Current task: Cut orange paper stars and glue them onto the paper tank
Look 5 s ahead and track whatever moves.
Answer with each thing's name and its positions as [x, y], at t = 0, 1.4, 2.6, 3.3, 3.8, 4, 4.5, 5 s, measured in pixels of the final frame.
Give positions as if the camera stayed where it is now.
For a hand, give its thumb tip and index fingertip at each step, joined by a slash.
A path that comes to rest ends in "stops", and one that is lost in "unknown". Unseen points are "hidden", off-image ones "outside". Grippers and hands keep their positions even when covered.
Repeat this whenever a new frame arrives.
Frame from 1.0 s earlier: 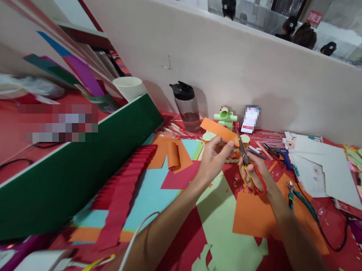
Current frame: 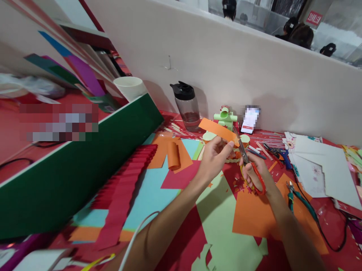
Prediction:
scissors with red and yellow handles: [246, 160] [263, 149] [268, 151] [260, 162] [245, 162] stops
orange paper strip: [218, 130] [246, 153] [255, 146] [234, 131] [234, 131] [236, 136] [239, 135] [241, 132]
left hand: [236, 141]/[226, 150] [249, 169]/[243, 173] [248, 154]/[242, 159] [232, 141]/[226, 146] [231, 139]/[227, 145] [236, 142]/[230, 149] stops
right hand: [243, 163]/[241, 167] [249, 161]/[255, 152] [253, 150]/[261, 148] [262, 170]/[255, 171] [240, 166]/[237, 169] [236, 167]/[234, 166] [239, 165]/[234, 166] [241, 164]/[233, 165]

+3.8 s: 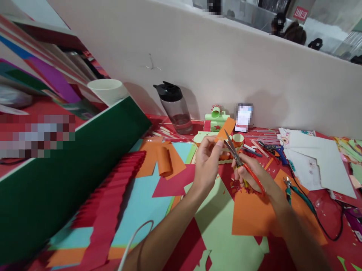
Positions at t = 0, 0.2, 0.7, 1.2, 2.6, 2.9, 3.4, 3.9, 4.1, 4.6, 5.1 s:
orange paper strip: [226, 130] [229, 136] [232, 134] [234, 131] [238, 138] [239, 138] [237, 139] [236, 138] [235, 138] [232, 135] [228, 134]
left hand: [223, 140]/[220, 146] [229, 142]/[223, 149] [229, 143]/[223, 150] [229, 143]/[224, 150] [229, 143]/[224, 150] [228, 144]/[223, 150] [227, 144]/[222, 151] [228, 144]/[223, 150] [229, 144]/[223, 150] [230, 144]/[223, 152] [229, 144]/[224, 155]

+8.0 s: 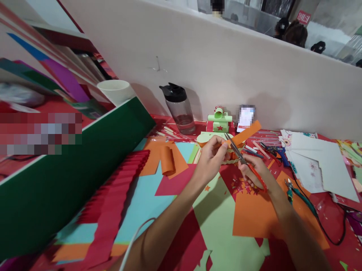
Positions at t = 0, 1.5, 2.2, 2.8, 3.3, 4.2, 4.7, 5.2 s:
scissors with red and yellow handles: [243, 160] [272, 151] [260, 151] [260, 151] [249, 159] [246, 162] stops
orange paper strip: [246, 134] [239, 178] stops
small orange paper star cutout: hidden [246, 165] [244, 158] [243, 155] [228, 141] [231, 145] stops
left hand: [231, 142]/[225, 149] [250, 163]/[242, 169] [248, 161]/[243, 167] [246, 156]/[239, 160] [229, 143]/[225, 148] [236, 145]/[228, 151] stops
right hand: [236, 168]/[241, 170] [263, 164]/[262, 155] [245, 160]/[251, 152] [247, 155]/[251, 151] [244, 167]/[244, 166] [241, 170]/[241, 169] stops

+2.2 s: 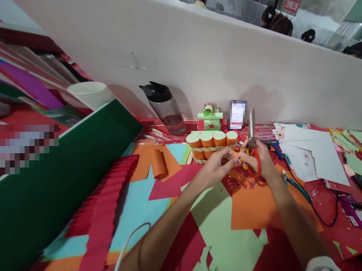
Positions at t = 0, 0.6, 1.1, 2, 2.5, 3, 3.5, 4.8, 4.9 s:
scissors with red and yellow handles: [252, 146] [252, 145] [241, 155] [238, 158] stops
small orange paper star cutout: [236, 154] [235, 151] [218, 139] [221, 142] stops
left hand: [241, 157]/[236, 163] [237, 152]/[232, 157] [219, 140]/[215, 146] [226, 142]/[219, 149] stops
right hand: [237, 156]/[243, 148] [239, 151]/[244, 146] [236, 163]/[237, 162] [233, 167]/[235, 166] stops

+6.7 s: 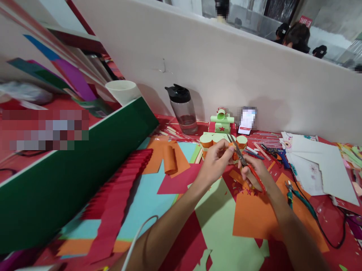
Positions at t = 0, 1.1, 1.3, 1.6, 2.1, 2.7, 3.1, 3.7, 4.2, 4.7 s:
scissors with red and yellow handles: [243, 161] [263, 151] [262, 151] [261, 151] [244, 161] stops
small orange paper star cutout: [233, 147] [245, 158] [244, 156] [244, 156] [232, 143] [229, 142] [231, 144] stops
left hand: [239, 146]/[230, 155] [248, 159]/[244, 164] [246, 157]/[243, 163] [246, 156]/[242, 163] [233, 142]/[228, 149] [231, 141]/[225, 148] [235, 143]/[227, 151] stops
right hand: [240, 167]/[239, 170] [246, 158]/[253, 152] [245, 158]/[253, 152] [245, 158]/[252, 152] [236, 172]/[237, 164] [238, 171]/[233, 168] [239, 170]/[234, 167] stops

